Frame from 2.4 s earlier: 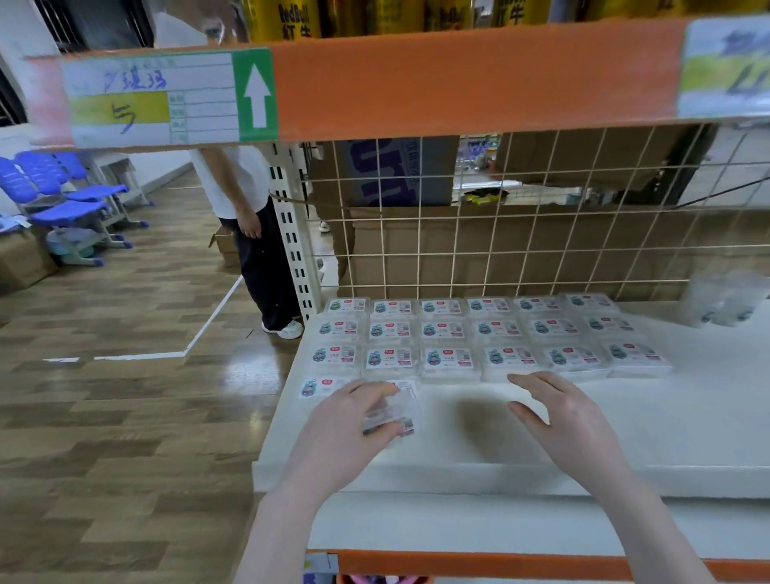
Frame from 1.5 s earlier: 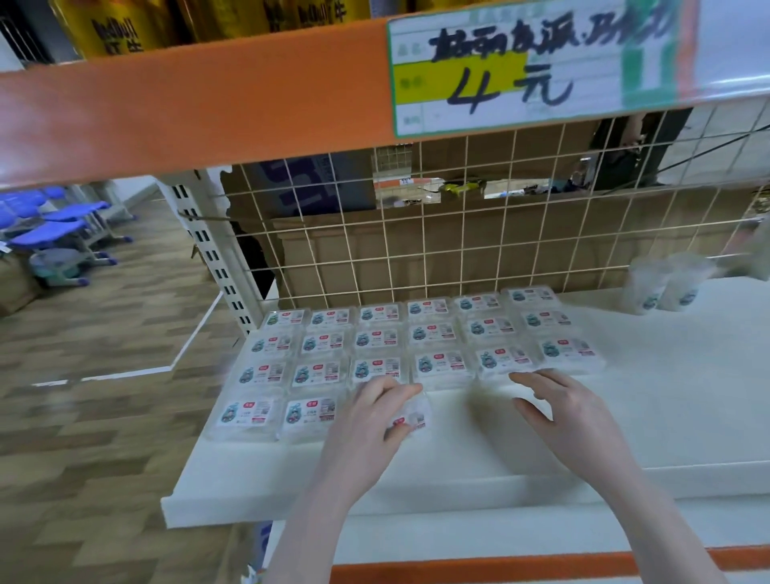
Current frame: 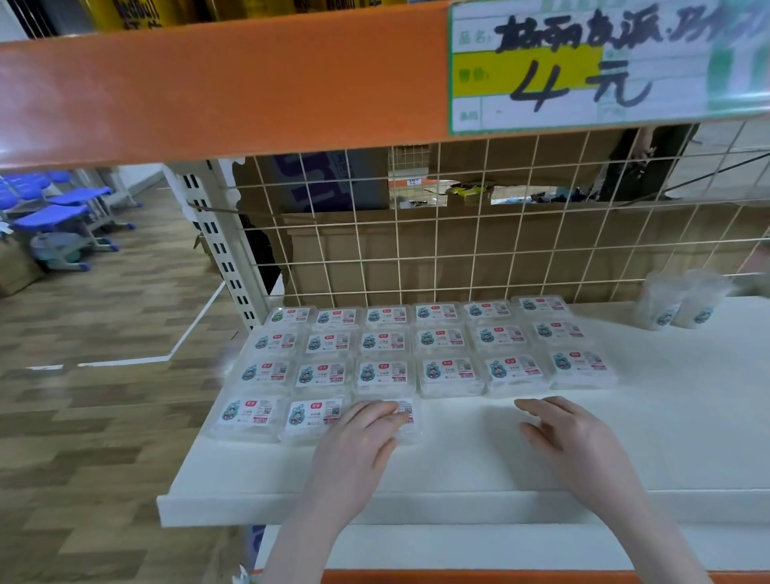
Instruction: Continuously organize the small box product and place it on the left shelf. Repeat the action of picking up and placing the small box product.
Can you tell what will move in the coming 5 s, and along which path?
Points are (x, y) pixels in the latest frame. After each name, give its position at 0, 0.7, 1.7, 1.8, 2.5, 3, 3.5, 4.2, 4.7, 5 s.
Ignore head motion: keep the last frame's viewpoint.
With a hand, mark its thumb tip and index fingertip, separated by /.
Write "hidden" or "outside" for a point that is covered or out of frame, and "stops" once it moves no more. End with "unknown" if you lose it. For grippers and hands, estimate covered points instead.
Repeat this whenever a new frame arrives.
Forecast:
left hand: (392, 434)/(409, 417) (399, 437)/(404, 421) (487, 488)/(476, 453) (515, 510)/(504, 473) outside outside outside outside outside outside
right hand: (527, 439)/(522, 412) (535, 442)/(530, 415) (733, 522)/(744, 497) outside outside outside outside outside outside outside

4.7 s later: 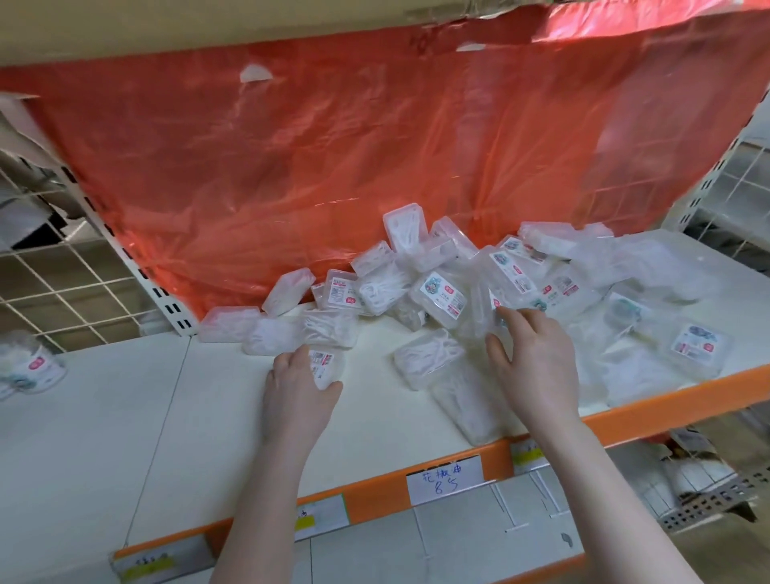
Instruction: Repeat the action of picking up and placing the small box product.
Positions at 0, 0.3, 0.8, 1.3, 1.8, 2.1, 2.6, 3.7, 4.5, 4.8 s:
small clear floss pick box: (320, 367) (320, 370) (320, 374) (314, 380) (304, 391) (304, 398) (294, 411) outside outside outside
small clear floss pick box: (491, 307) (479, 308) (470, 313) (463, 323) (462, 325) (467, 329) (447, 345) outside outside outside
left hand: (335, 382)/(306, 348) (335, 383)/(303, 349) (333, 384)/(304, 348) (327, 393)/(303, 350) (297, 412)/(288, 370) (300, 422)/(293, 374) (288, 433)/(282, 374) outside outside outside
right hand: (494, 337)/(503, 315) (494, 364)/(491, 317) (496, 361)/(465, 321) (478, 344)/(449, 293) (471, 351)/(446, 296) (481, 344)/(446, 299) (451, 370)/(438, 312) outside/(4, 519) outside outside

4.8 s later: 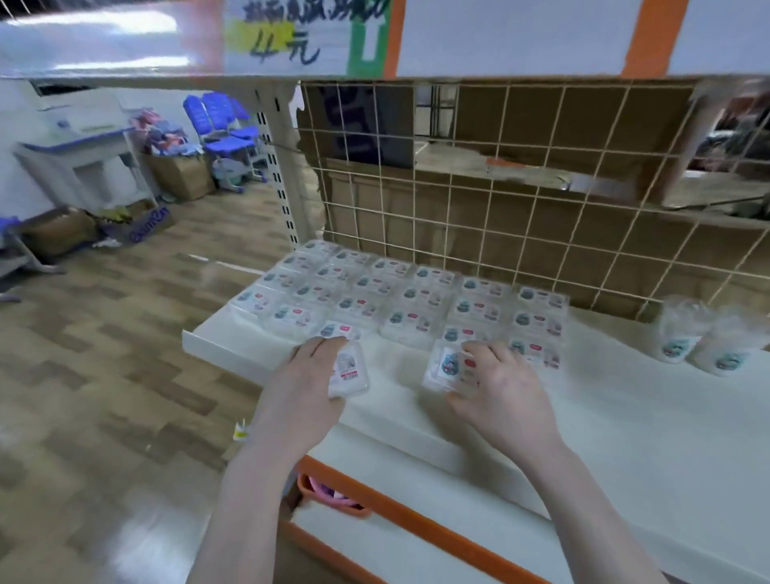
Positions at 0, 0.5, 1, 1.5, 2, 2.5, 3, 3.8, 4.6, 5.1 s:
small clear floss pick box: (345, 370) (305, 328) (309, 320) (319, 321) (346, 324) (424, 342) (464, 369) (463, 374) (462, 375) (458, 379)
small clear floss pick box: (455, 368) (391, 349) stops
left hand: (339, 386)/(344, 324) (293, 342)/(309, 293) (300, 327)/(319, 281) (310, 330)/(329, 282) (335, 335)/(359, 286) (415, 348)/(445, 301) (459, 377)/(491, 331) (463, 377)/(486, 336) (448, 382)/(481, 336) (468, 426)/(472, 371)
right hand: (456, 398)/(464, 352) (391, 378)/(401, 340) (397, 393)/(398, 352) (407, 392)/(407, 354) (451, 398)/(453, 372) (538, 429)/(541, 404) (571, 442)/(570, 418) (573, 435)/(572, 414) (649, 468)/(644, 447) (731, 573)/(743, 546)

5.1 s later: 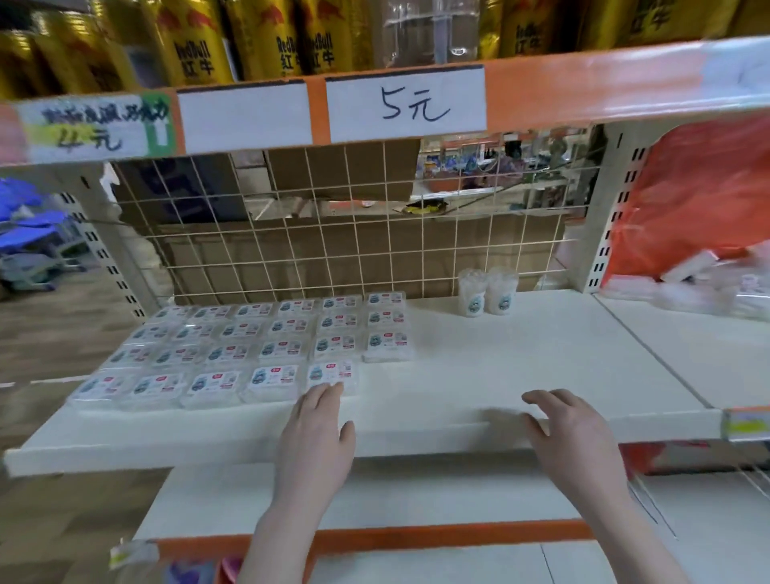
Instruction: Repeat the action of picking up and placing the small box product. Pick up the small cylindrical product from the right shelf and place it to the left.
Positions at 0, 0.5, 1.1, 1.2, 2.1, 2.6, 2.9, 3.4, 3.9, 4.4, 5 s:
left hand: (344, 408)/(337, 365) (461, 449)/(450, 397) outside outside outside outside outside outside outside outside outside
right hand: (530, 429)/(528, 408) (698, 510)/(699, 488) outside outside outside outside outside outside outside outside outside

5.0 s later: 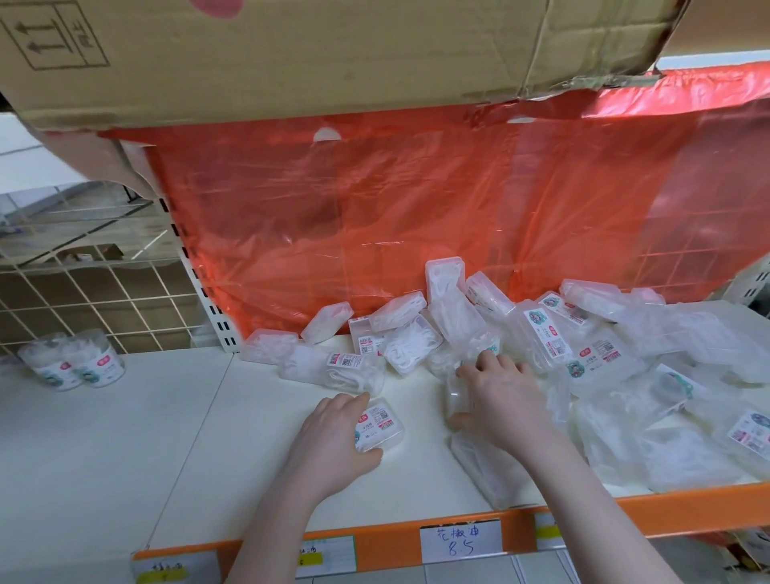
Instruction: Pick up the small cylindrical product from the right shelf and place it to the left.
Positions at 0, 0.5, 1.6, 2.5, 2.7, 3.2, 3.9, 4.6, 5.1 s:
small clear floss pick box: (374, 427) (343, 410) (101, 535) outside outside outside outside outside outside
small clear cylindrical container: (464, 393) (474, 383) (274, 453) (108, 394) (126, 366) (138, 357) (125, 358) stops
left hand: (382, 436)/(371, 379) (347, 422)/(342, 367) (103, 568)/(122, 466) outside outside outside outside outside outside
right hand: (448, 406)/(456, 361) (460, 369)/(468, 333) (254, 468)/(251, 409) (77, 400)/(85, 359) (96, 369)/(105, 335) (114, 354)/(116, 327) (107, 352)/(102, 323) outside outside

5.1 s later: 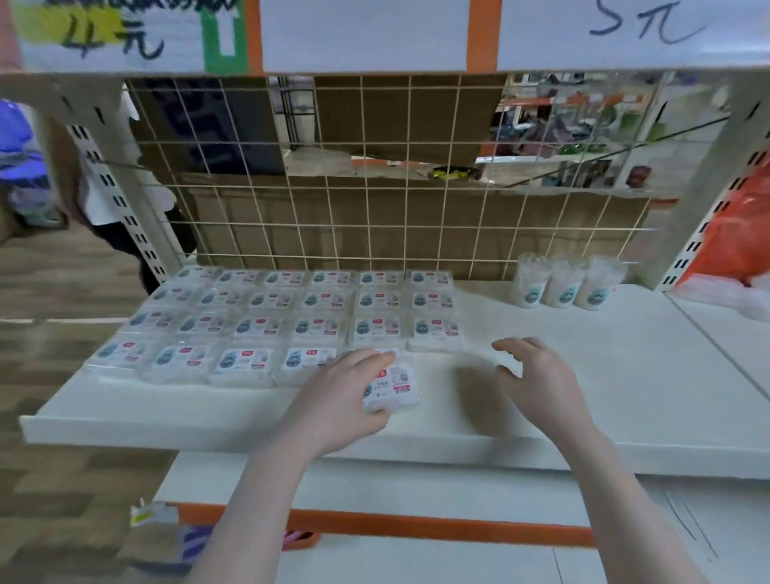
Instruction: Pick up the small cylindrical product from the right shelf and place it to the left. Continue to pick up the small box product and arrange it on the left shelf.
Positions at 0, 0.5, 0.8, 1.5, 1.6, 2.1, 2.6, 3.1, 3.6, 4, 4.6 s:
small clear floss pick box: (389, 385) (448, 357) (457, 360) (444, 362) (442, 363) (476, 371) (518, 380) hidden hidden hidden hidden
left hand: (392, 399)/(401, 339) (444, 371)/(453, 325) (452, 373)/(460, 328) (437, 369)/(444, 331) (439, 367)/(445, 329) (490, 373)/(478, 330) outside/(745, 360) outside outside outside outside
right hand: (500, 368)/(491, 346) (533, 366)/(518, 348) (541, 367)/(524, 351) (546, 378)/(533, 360) (552, 383)/(540, 365) (664, 432)/(667, 409) outside outside outside outside outside

